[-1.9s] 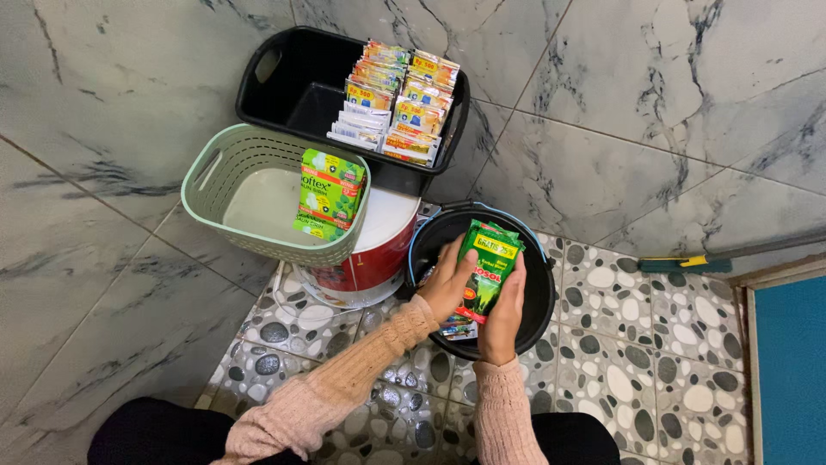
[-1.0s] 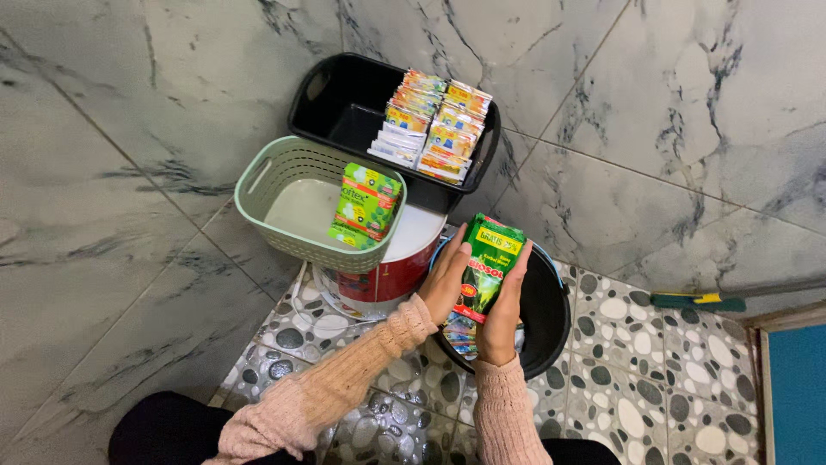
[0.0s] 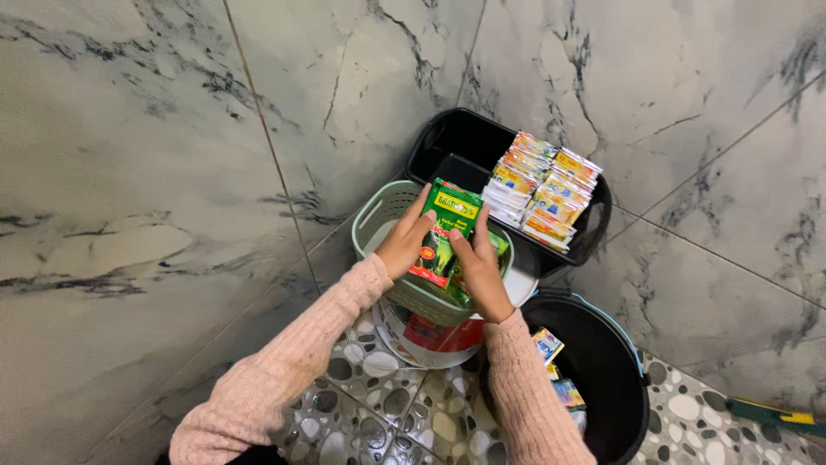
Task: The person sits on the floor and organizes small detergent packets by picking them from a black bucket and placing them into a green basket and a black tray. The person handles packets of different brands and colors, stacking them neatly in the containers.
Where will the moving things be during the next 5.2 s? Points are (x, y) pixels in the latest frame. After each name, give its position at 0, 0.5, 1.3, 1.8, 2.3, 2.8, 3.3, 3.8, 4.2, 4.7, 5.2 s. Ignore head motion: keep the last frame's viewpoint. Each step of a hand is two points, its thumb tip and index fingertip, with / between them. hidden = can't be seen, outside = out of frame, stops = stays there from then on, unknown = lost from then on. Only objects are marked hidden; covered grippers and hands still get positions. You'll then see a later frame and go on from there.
stack of green Biosol packets: (443, 232) (428, 235) (429, 241) (429, 241) (429, 239) (435, 227) (427, 259) stops
bunch of So Klin detergent sachets: (551, 362) (551, 362) (551, 362) (551, 362) (551, 362) (551, 362) (551, 362) (551, 362) (551, 362) (551, 362) (563, 389)
left hand: (426, 219)/(425, 191) (420, 217)/(415, 186) (423, 223)/(421, 193) (418, 229)/(417, 192) (412, 237)/(412, 199) (432, 216)/(430, 191) (515, 234)/(525, 222) (613, 288)/(620, 278) (616, 320)/(621, 311) (561, 351)/(566, 351) (533, 384)/(527, 379)
right hand: (453, 233)/(483, 202) (430, 235)/(460, 199) (432, 242)/(459, 203) (439, 245)/(451, 215) (455, 239)/(449, 219) (498, 236)/(492, 215) (567, 264)/(565, 240) (674, 332)/(677, 309) (685, 363)/(687, 342) (623, 391)/(624, 372) (540, 404)/(538, 392)

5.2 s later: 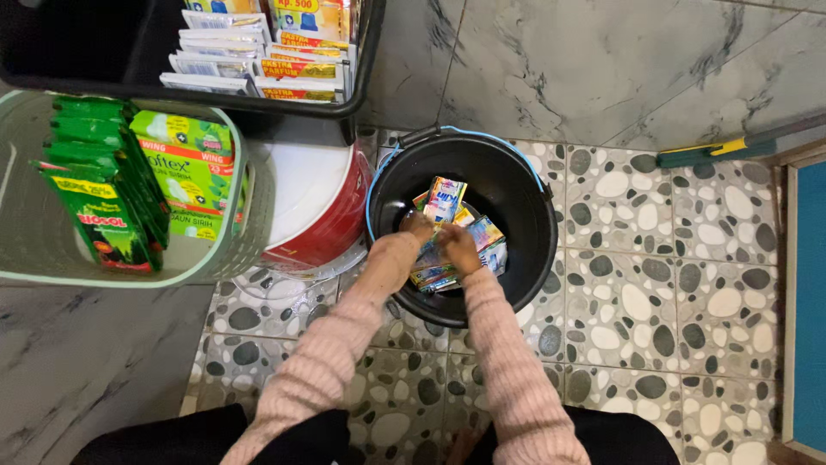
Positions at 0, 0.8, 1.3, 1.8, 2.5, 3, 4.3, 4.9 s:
bunch of So Klin detergent sachets: (444, 222) (448, 218) (448, 217) (453, 209) (483, 193) (491, 164) (511, 180) (502, 188)
left hand: (432, 219)/(428, 216) (430, 231)/(422, 229) (422, 230)/(415, 230) (419, 215)/(417, 215) (436, 161)/(455, 157) (477, 150)/(475, 104) (484, 187)/(506, 162) (451, 244)/(458, 247)
right hand: (441, 238)/(439, 225) (430, 246)/(428, 235) (430, 243)/(419, 243) (467, 214)/(458, 213) (524, 172)/(512, 153) (583, 151)/(530, 111) (568, 176)/(516, 174) (547, 173)/(523, 160)

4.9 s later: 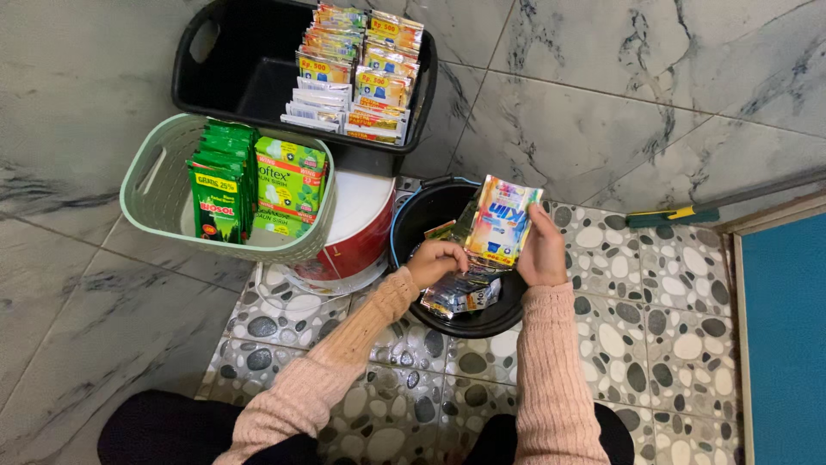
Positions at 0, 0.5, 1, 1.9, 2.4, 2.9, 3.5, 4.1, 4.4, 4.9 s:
bunch of So Klin detergent sachets: (499, 226) (493, 250) (503, 247) (522, 184) (523, 136) (486, 179) (495, 188) (510, 228) (515, 206) (498, 199)
left hand: (458, 266)/(464, 268) (443, 231)/(450, 220) (494, 234)/(504, 223) (523, 172)/(533, 151) (525, 142)/(527, 104) (486, 182)/(490, 143) (481, 170)/(497, 145) (461, 175)/(471, 186) (455, 213)/(446, 186) (436, 193)/(456, 179)
right hand: (535, 207)/(517, 197) (526, 208)/(511, 223) (540, 197)/(520, 221) (563, 250)/(524, 237) (456, 275)/(453, 271) (500, 246)/(501, 237) (505, 232)/(508, 224) (530, 226)/(537, 214) (547, 204)/(559, 184) (519, 195)/(539, 164)

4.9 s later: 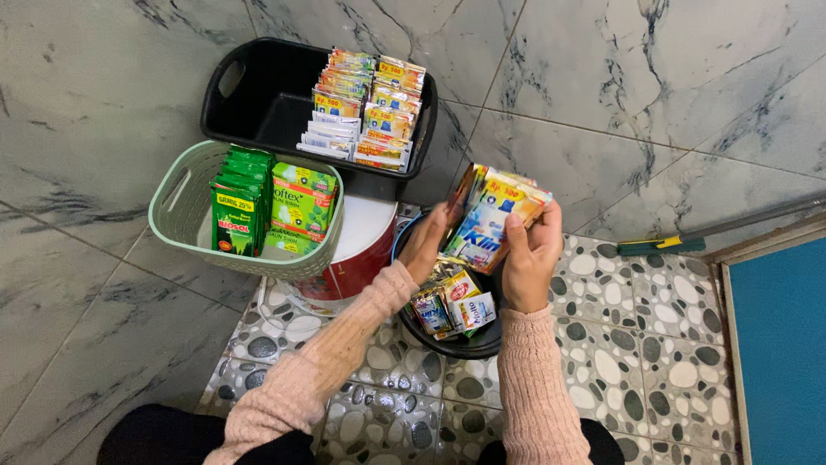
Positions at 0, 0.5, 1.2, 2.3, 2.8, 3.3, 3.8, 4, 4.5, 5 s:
bunch of So Klin detergent sachets: (494, 222) (484, 222) (464, 215) (480, 193) (480, 220) (490, 220) (492, 215) (483, 211) (466, 175) (479, 214)
left hand: (438, 217)/(456, 205) (461, 236)/(468, 222) (467, 227)/(463, 212) (479, 210)/(477, 190) (481, 233)/(453, 187) (483, 240)/(450, 177) (491, 237)/(483, 207) (481, 224)/(472, 205) (467, 191)/(459, 180) (472, 224)/(462, 216)
right hand: (513, 216)/(529, 190) (491, 218)/(523, 184) (496, 233)/(491, 199) (471, 245)/(467, 241) (516, 212)/(493, 207) (493, 209)/(498, 184) (517, 200)/(506, 183) (525, 224)/(490, 208) (448, 272)/(444, 269) (503, 224)/(488, 214)

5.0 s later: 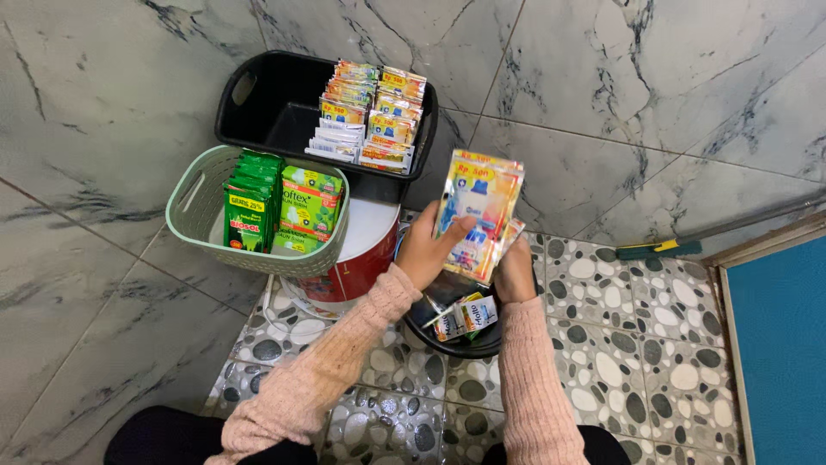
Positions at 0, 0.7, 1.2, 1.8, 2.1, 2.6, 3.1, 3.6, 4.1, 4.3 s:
bunch of So Klin detergent sachets: (478, 216) (463, 234) (464, 228) (455, 234) (453, 228) (456, 206) (461, 223) (467, 245) (465, 258) (456, 253)
left hand: (470, 222)/(461, 217) (458, 242)/(432, 214) (457, 236)/(434, 216) (456, 237)/(449, 217) (453, 226)/(451, 213) (452, 204)/(448, 191) (454, 224)/(451, 210) (463, 248)/(453, 234) (463, 254)/(445, 236) (459, 247)/(437, 223)
right hand: (502, 226)/(486, 216) (526, 210)/(488, 208) (478, 236)/(469, 212) (472, 230)/(466, 209) (496, 232)/(474, 206) (436, 295)/(433, 285) (464, 273)/(460, 266) (500, 229)/(484, 220) (519, 228)/(488, 206) (491, 237)/(503, 203)

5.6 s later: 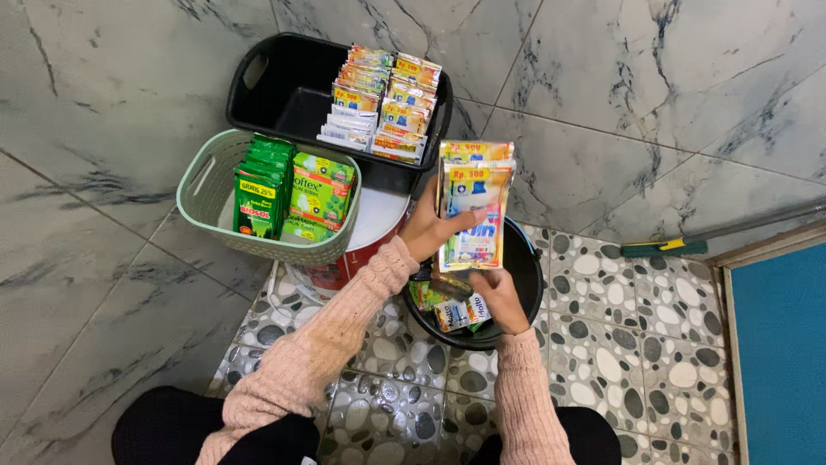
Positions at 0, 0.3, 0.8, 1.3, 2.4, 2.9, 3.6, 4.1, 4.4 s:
bunch of So Klin detergent sachets: (472, 207) (471, 205) (478, 240) (465, 256) (469, 245) (440, 231) (319, 104) (266, 20) (272, 24)
left hand: (479, 216)/(464, 177) (477, 213)/(467, 173) (479, 247)/(479, 212) (462, 251)/(465, 232) (441, 226)/(444, 196) (411, 205)/(421, 178) (281, 111)/(272, 55) (242, 17)/outside (253, 19)/outside
right hand: (470, 272)/(468, 273) (465, 276)/(461, 271) (507, 243)/(492, 234) (534, 235)/(501, 222) (504, 231)/(512, 209) (465, 223)/(484, 198) (317, 92)/(334, 52) (264, 3)/outside (268, 8)/outside

